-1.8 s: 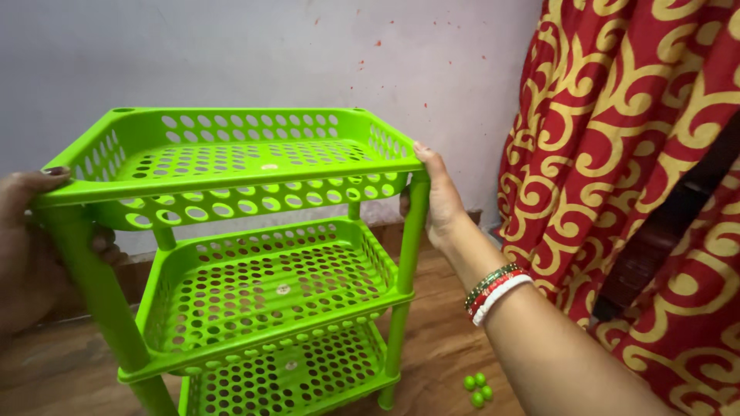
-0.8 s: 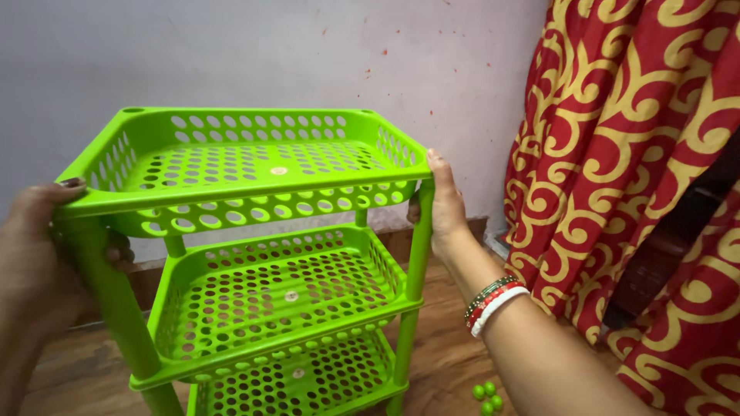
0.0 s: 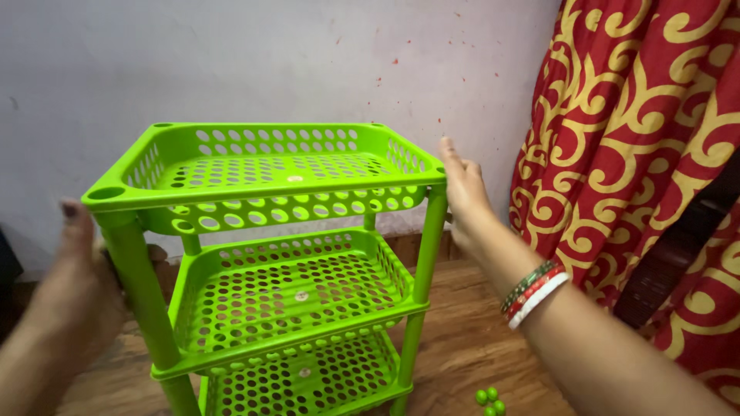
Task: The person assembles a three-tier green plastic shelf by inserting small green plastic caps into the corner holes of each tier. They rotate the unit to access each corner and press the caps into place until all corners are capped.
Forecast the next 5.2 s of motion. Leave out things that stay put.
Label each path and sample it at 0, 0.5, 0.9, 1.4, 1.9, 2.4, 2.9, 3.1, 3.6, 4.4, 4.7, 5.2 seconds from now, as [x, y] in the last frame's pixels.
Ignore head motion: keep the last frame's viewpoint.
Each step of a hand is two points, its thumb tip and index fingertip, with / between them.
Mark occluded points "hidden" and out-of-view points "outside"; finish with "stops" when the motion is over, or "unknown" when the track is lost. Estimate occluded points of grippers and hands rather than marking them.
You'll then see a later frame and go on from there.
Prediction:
green three-tier plastic shelf: [287, 277] [291, 271] [277, 275] [281, 276] [260, 297] [282, 287] [291, 277] [292, 282] [283, 274] [286, 263] [293, 256] [304, 247]
left hand: [80, 203]/[155, 233] [119, 254]/[166, 245] [106, 265]/[149, 250] [42, 290]/[76, 271] [36, 321]/[1, 305] [158, 246]/[141, 215] [184, 239]/[180, 219] [185, 241]/[183, 222] [179, 242]/[177, 224] [120, 194]/[151, 178] [168, 190]/[206, 201] [172, 194]/[225, 205]
right hand: [447, 145]/[440, 166] [461, 143]/[435, 157] [438, 166]/[446, 176] [125, 287]/[191, 252] [224, 275]/[247, 256] [372, 243]/[374, 250] [394, 223]/[432, 179] [263, 223]/[267, 183] [142, 210]/[155, 173] [153, 273]/[173, 179] [170, 232]/[175, 178] [182, 222]/[192, 185]

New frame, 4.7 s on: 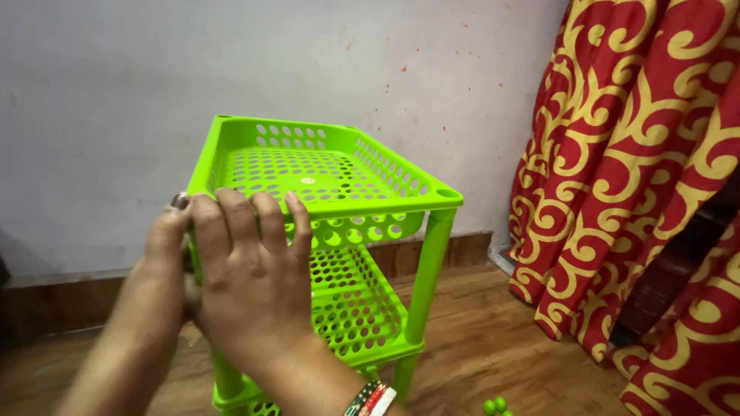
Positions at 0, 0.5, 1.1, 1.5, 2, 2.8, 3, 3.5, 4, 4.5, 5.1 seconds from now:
green three-tier plastic shelf: [317, 281] [328, 271] [312, 291] [312, 292] [321, 287] [346, 288] [347, 269] [375, 243] [397, 234] [376, 241] [329, 281]
left hand: [187, 209]/[223, 218] [191, 212]/[243, 223] [174, 216]/[241, 249] [174, 211]/[245, 237] [176, 216]/[237, 232] [434, 231]/[440, 177] [450, 234]/[445, 182] [452, 233]/[452, 182] [432, 225]/[445, 197] [423, 225]/[438, 191] [270, 227]/[178, 153]
right hand: [190, 256]/[199, 199] [205, 246]/[218, 208] [188, 291]/[200, 206] [182, 304]/[203, 203] [190, 294]/[209, 200] [442, 249]/[461, 178] [432, 241]/[465, 178] [440, 218]/[475, 183] [449, 222]/[482, 190] [436, 226]/[469, 193] [417, 238]/[425, 226]

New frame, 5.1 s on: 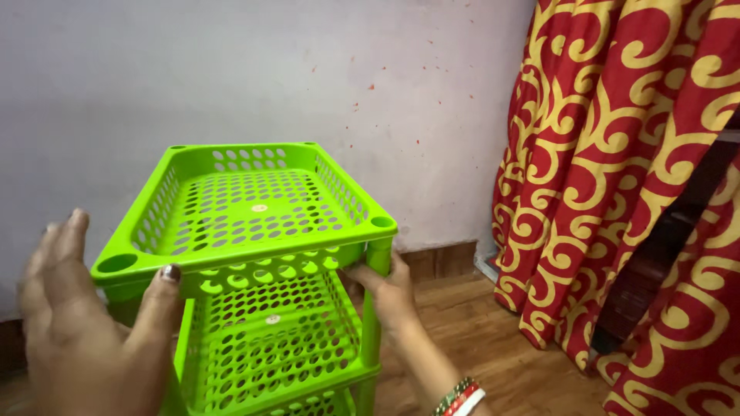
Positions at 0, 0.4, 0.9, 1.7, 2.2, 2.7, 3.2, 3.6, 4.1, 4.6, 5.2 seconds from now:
green three-tier plastic shelf: [264, 310] [245, 315] [233, 308] [238, 302] [240, 298] [248, 289] [252, 285] [259, 276] [265, 260] [242, 296] [246, 283]
left hand: [176, 273]/[85, 217] [129, 270]/[33, 246] [219, 285]/[87, 243] unknown
right hand: [347, 264]/[358, 251] [327, 290]/[327, 292] [182, 366]/[196, 331] [377, 230]/[396, 206] [374, 244]/[373, 224] [372, 249]/[365, 236] [375, 248]/[397, 202] [374, 241]/[372, 211] [362, 232]/[372, 213] [402, 209]/[373, 217] [393, 212]/[367, 223]

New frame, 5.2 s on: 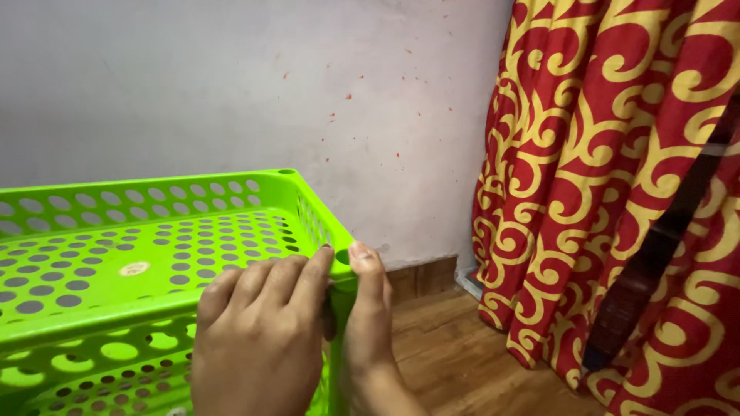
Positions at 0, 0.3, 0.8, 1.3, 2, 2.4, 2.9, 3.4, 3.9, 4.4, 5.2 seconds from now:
green three-tier plastic shelf: [160, 364] [147, 379] [137, 396] [159, 383] [174, 381] [174, 383] [147, 394] [124, 409] [151, 403] [129, 392] [133, 397]
left hand: [310, 297]/[321, 249] [307, 304]/[317, 256] [333, 327]/[310, 274] [307, 305]/[274, 276] [298, 302]/[281, 288] [274, 334]/[241, 276] [175, 352]/[173, 292] [250, 353]/[197, 257] [180, 370]/[145, 319] outside [278, 290]/[249, 292]
right hand: [364, 249]/[332, 264] [364, 261]/[333, 269] [409, 61]/[433, 43] [260, 206]/[269, 149] [277, 207]/[279, 171] [315, 235]/[307, 197] [331, 249]/[318, 219] [307, 298]/[281, 225] [249, 348]/[282, 262] [297, 234]/[315, 213] [292, 318]/[284, 293]

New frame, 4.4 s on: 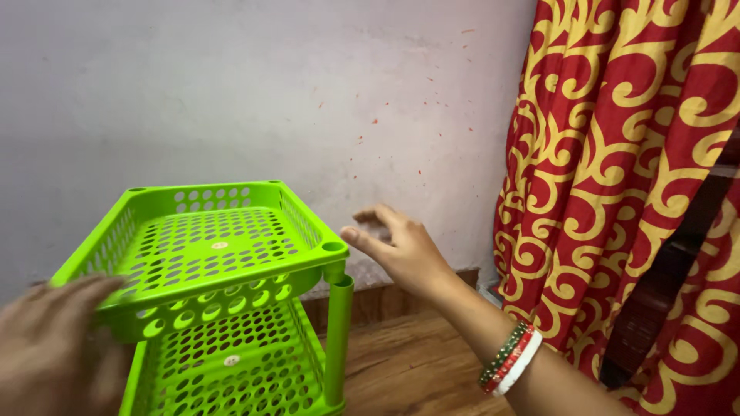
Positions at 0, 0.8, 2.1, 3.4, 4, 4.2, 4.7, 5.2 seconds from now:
green three-tier plastic shelf: [222, 341] [229, 340] [232, 346] [223, 336] [223, 343] [223, 337] [215, 346] [200, 350]
left hand: [116, 330]/[114, 285] [329, 272]/[308, 273] [341, 286]/[305, 291] [294, 304]/[271, 263] [298, 305]/[275, 273] [292, 296]/[257, 257] [90, 301]/[78, 306] [192, 339]/[164, 328]
right hand: [345, 231]/[356, 218] [337, 297]/[330, 280] [350, 58]/[389, 16] [281, 217]/[287, 182] [282, 217]/[296, 190] [286, 209]/[304, 195] [268, 246]/[290, 242] [296, 239]/[303, 261]

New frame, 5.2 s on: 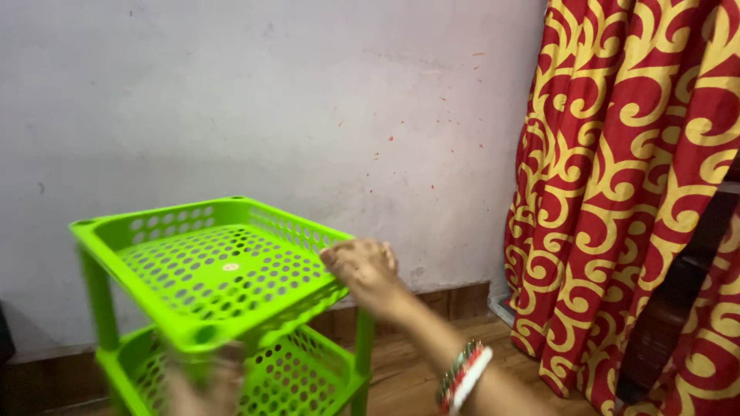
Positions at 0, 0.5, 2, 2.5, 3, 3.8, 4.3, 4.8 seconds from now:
green three-tier plastic shelf: [237, 358] [227, 368] [272, 335] [264, 361] [262, 355] [266, 337] [269, 340] [274, 352]
left hand: [230, 348]/[201, 337] [199, 324]/[192, 301] [167, 309]/[128, 298] [130, 293]/[134, 268] [167, 220]/[127, 199] [156, 252]/[183, 236] [187, 243]/[157, 242] [190, 256]/[162, 242]
right hand: [326, 254]/[328, 274] [285, 336]/[313, 301] [392, 268]/[415, 250] [382, 245]/[411, 251] [354, 238]/[383, 225] [351, 235]/[383, 220] [354, 236]/[381, 227] [364, 253]/[385, 230]

